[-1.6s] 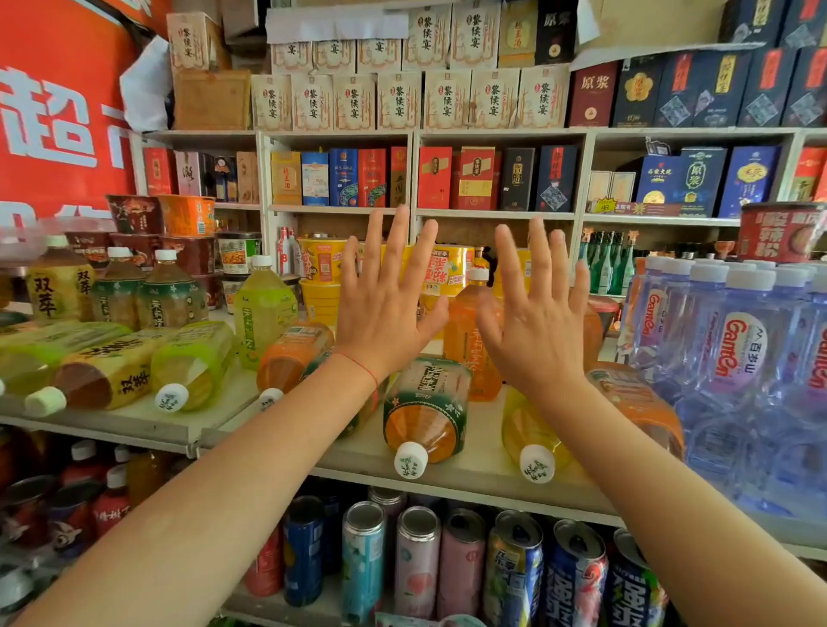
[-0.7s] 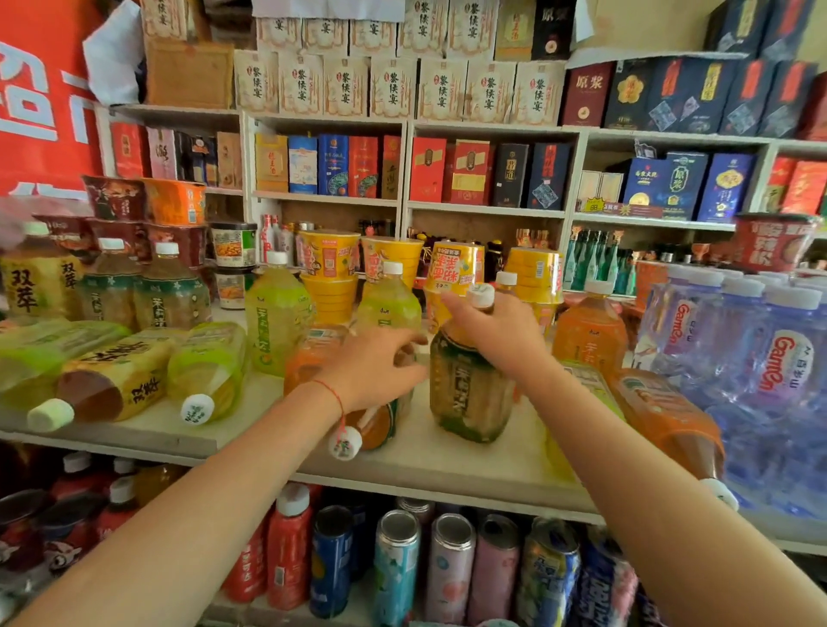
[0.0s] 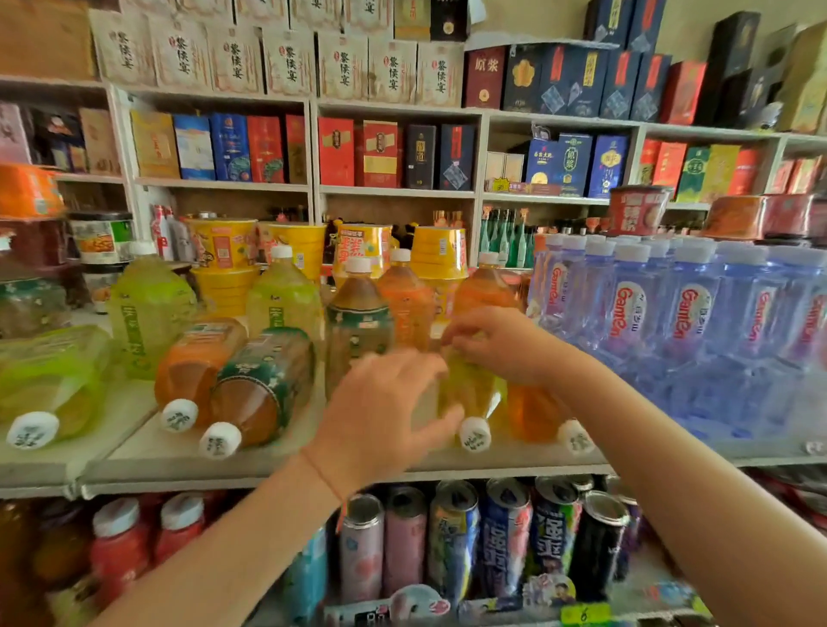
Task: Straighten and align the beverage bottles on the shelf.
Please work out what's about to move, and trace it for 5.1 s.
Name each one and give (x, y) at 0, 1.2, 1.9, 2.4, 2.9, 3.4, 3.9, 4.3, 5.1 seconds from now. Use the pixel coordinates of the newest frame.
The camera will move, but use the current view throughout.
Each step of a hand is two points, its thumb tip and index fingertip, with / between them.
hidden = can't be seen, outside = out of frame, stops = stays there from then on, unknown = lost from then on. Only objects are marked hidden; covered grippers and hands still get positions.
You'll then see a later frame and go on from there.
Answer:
light green tea bottle: (472, 388) (429, 353) stops
orange drink bottle: (543, 407) (568, 404) (559, 363) (517, 348) stops
dark green label tea bottle: (262, 385) (262, 385) (262, 385) (262, 385) (262, 385) (256, 379) (270, 349) (277, 337) (284, 341)
orange drink bottle: (196, 368) (196, 368) (196, 368) (196, 368) (196, 368) (196, 368) (196, 368) (196, 368) (144, 349)
left hand: (456, 404)/(441, 374) (445, 294)/(432, 265) (582, 399)/(523, 317) (517, 349)/(501, 300) (334, 366)/(303, 340) (264, 384)/(235, 375) (259, 310)/(261, 288) (240, 307)/(251, 288) (151, 310)/(125, 298)
right hand: (455, 338)/(439, 344) (490, 336)/(490, 329) (553, 332)/(582, 329) (530, 319)/(518, 279) (417, 366)/(400, 352) (238, 427)/(255, 328) (215, 356)/(274, 282) (234, 326)/(291, 266) (92, 393)/(169, 292)

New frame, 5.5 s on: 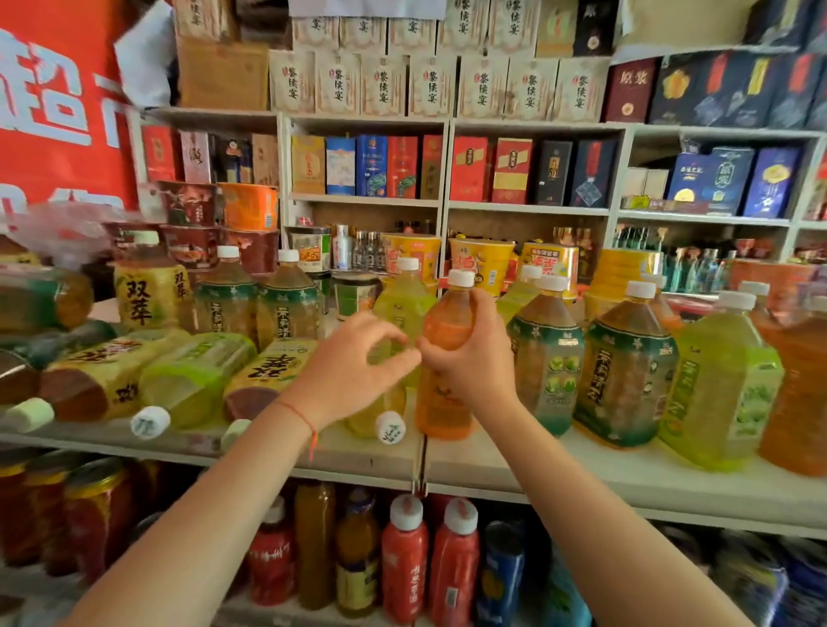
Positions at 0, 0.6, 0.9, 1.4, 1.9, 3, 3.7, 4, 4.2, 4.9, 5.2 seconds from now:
light green tea bottle: (379, 394) (361, 377) (378, 350) stops
yellow label tea bottle: (269, 381) (269, 381) (269, 381) (269, 381) (281, 384) (301, 335) stops
light green tea bottle: (196, 379) (196, 379) (196, 379) (196, 379) (196, 379) (196, 379) (176, 366) (195, 338) (218, 333) (231, 333) (231, 333)
yellow label tea bottle: (110, 375) (110, 375) (110, 375) (110, 375) (110, 375) (110, 375) (110, 375) (110, 375) (110, 375) (119, 373) (77, 352)
left hand: (425, 353)/(412, 336) (403, 439)/(404, 401) (400, 307)/(393, 302) (318, 336)/(320, 326) (280, 371)/(267, 348) (275, 301)/(273, 269) (135, 347)/(149, 320) (172, 339)/(163, 286) (197, 312)/(192, 272) (81, 348)/(98, 346) outside/(44, 323)
right hand: (415, 336)/(468, 285) (438, 374)/(417, 347) (334, 391)/(397, 328) (348, 331)/(410, 300) (304, 413)/(303, 361) (302, 324)/(303, 321) (153, 405)/(186, 334) (176, 302)/(214, 277) (200, 308)/(228, 268) (117, 417)/(123, 335) (55, 383)/(108, 326)

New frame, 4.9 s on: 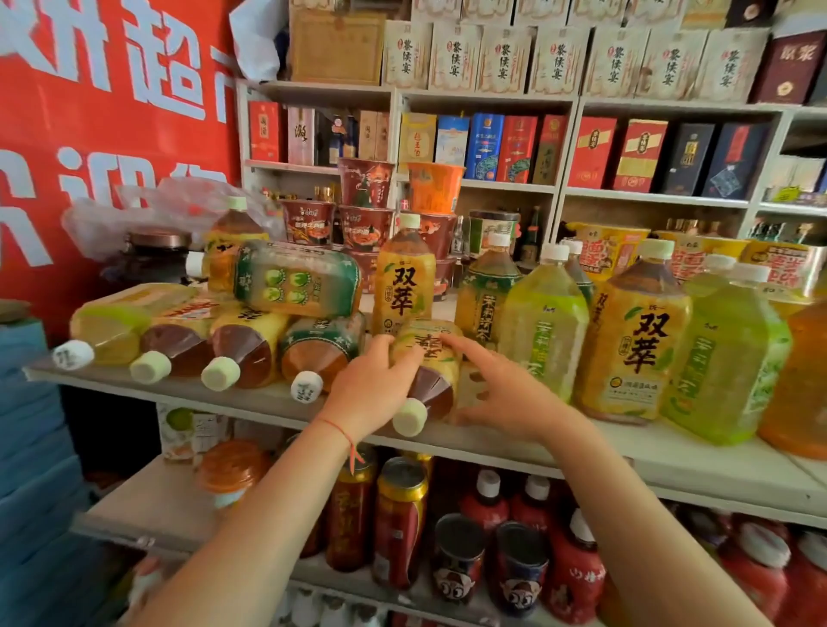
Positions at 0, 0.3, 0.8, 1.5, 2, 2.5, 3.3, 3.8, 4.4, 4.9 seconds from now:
yellow label tea bottle: (424, 368) (418, 346) (448, 313) (457, 310) stops
dark green label tea bottle: (287, 278) (287, 278) (287, 278) (291, 280) (284, 271) (309, 236) (332, 273) stops
dark green label tea bottle: (320, 352) (320, 352) (320, 352) (320, 352) (320, 352) (320, 352) (320, 352) (328, 359) (341, 344) (346, 304)
left hand: (418, 342)/(401, 338) (370, 311)/(402, 314) (441, 283)/(424, 287) (246, 252)/(210, 227) (231, 239)/(235, 251) (298, 234)/(288, 198) (316, 265)/(313, 243) (305, 416)/(338, 309) (345, 361)/(356, 334) (352, 234)/(357, 230)
right hand: (450, 418)/(439, 329) (437, 382)/(450, 320) (442, 314)/(485, 294) (279, 301)/(297, 234) (304, 308)/(306, 245) (289, 260)/(314, 217) (321, 279)/(353, 265) (335, 315)/(338, 305) (376, 310)/(348, 310) (315, 320)/(374, 255)

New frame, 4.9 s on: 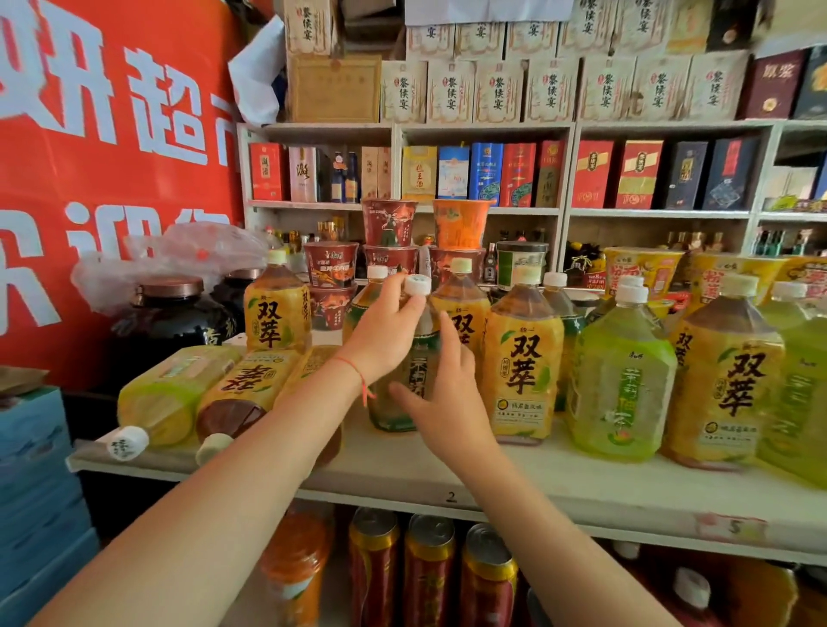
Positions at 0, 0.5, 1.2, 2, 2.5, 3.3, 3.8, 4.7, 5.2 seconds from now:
dark green label tea bottle: (411, 359) (430, 354) stops
yellow label tea bottle: (317, 394) (317, 394) (307, 395) (342, 347) stops
yellow label tea bottle: (246, 397) (246, 397) (246, 397) (246, 397) (218, 410) (231, 338) (249, 338) (188, 331) (188, 331)
light green tea bottle: (174, 394) (174, 394) (174, 394) (174, 394) (174, 394) (174, 394) (174, 394) (138, 369) (168, 350)
left hand: (421, 289)/(419, 282) (347, 300)/(356, 298) (260, 414)/(304, 352) (334, 322)/(338, 297) (221, 376)/(246, 368) (249, 324)/(243, 293) (227, 334)/(241, 304) (84, 339)/(136, 343) (159, 340)/(142, 302)
right hand: (388, 383)/(444, 308) (388, 404)/(370, 344) (288, 441)/(303, 355) (326, 325)/(354, 300) (239, 448)/(229, 369) (241, 309)/(279, 275) (261, 352)/(288, 285) (109, 388)/(170, 329) (163, 318)/(204, 324)

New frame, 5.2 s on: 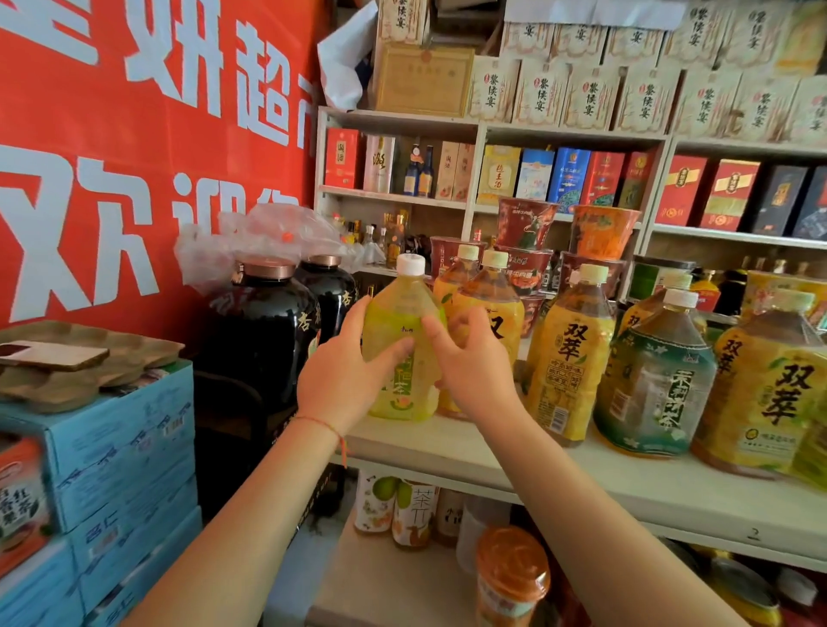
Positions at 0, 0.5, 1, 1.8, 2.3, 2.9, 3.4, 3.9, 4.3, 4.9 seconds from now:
yellow label tea bottle: (762, 388) (762, 388) (762, 388) (762, 388) (762, 388) (771, 387) (762, 399) (757, 412) (689, 399) (572, 379)
dark green label tea bottle: (656, 378) (656, 378) (656, 378) (656, 378) (656, 378) (659, 375) (648, 376) (750, 366) (729, 382) (729, 382)
yellow label tea bottle: (572, 358) (572, 358) (572, 358) (572, 358) (572, 358) (572, 358) (572, 358) (572, 358) (568, 362) (482, 322)
yellow label tea bottle: (486, 330) (486, 330) (480, 339) (455, 337) (455, 337) (455, 337) (455, 337) (455, 337) (455, 337) (433, 354)
light green tea bottle: (404, 344) (402, 342) (396, 344) (599, 397) outside outside stops
left hand: (413, 334)/(374, 291) (434, 361)/(364, 295) (423, 368)/(367, 297) (642, 446)/(581, 346) outside (721, 386)/(687, 308) (711, 366)/(671, 304) (714, 350)/(721, 354) (614, 364)/(556, 295) (459, 361)/(420, 287)
right hand: (423, 312)/(446, 321) (487, 356)/(516, 313) (465, 356)/(530, 305) (608, 374)/(659, 330) outside (771, 401)/outside (739, 399)/outside (732, 416)/outside (662, 404)/(764, 336) (560, 399)/(638, 317)

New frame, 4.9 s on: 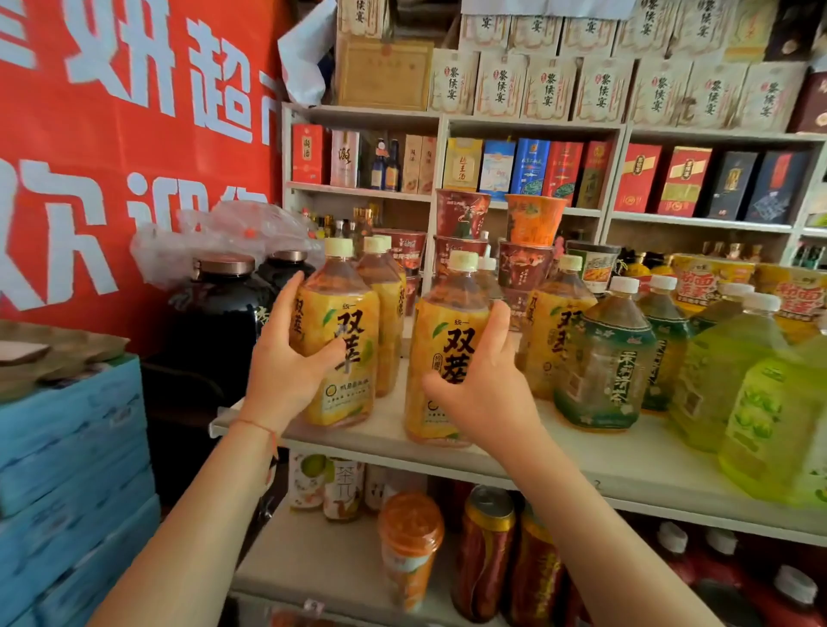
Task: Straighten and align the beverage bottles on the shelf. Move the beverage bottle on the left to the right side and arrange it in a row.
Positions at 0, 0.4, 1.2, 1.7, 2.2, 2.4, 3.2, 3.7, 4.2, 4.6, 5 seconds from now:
yellow label tea bottle: (451, 353) (374, 343) (365, 341) stops
dark green label tea bottle: (488, 291) (488, 291) (474, 327) (514, 368) (609, 347) (609, 347) (609, 347) (609, 347) (609, 347) (596, 354) (583, 358)
dark green label tea bottle: (607, 358) (607, 358) (607, 358) (607, 358) (686, 390) (702, 390) (702, 390) (702, 390) (702, 390) (681, 391) (666, 394)
yellow label tea bottle: (336, 336) (303, 328) (292, 328) stops
yellow label tea bottle: (558, 330) (558, 330) (558, 330) (558, 330) (558, 330) (558, 330) (532, 327) (452, 334) (435, 324) stops
left hand: (342, 340)/(302, 272) (279, 323)/(260, 265) (427, 350)/(433, 307) (536, 404)/(508, 353) (635, 420)/(645, 409) (501, 333)/(503, 302) (405, 308)/(391, 281) (399, 297)/(392, 277) (477, 350)/(481, 311) (627, 348)/(581, 313) (625, 352)/(582, 314)
right hand: (428, 370)/(499, 294) (360, 358)/(421, 281) (454, 314)/(503, 295) (513, 365)/(558, 322) (663, 368)/(750, 312) (581, 358)/(596, 308) (511, 307)/(519, 280) (421, 295)/(436, 257) (491, 301)/(482, 252) (700, 314)/(726, 297) (673, 310)/(672, 320)

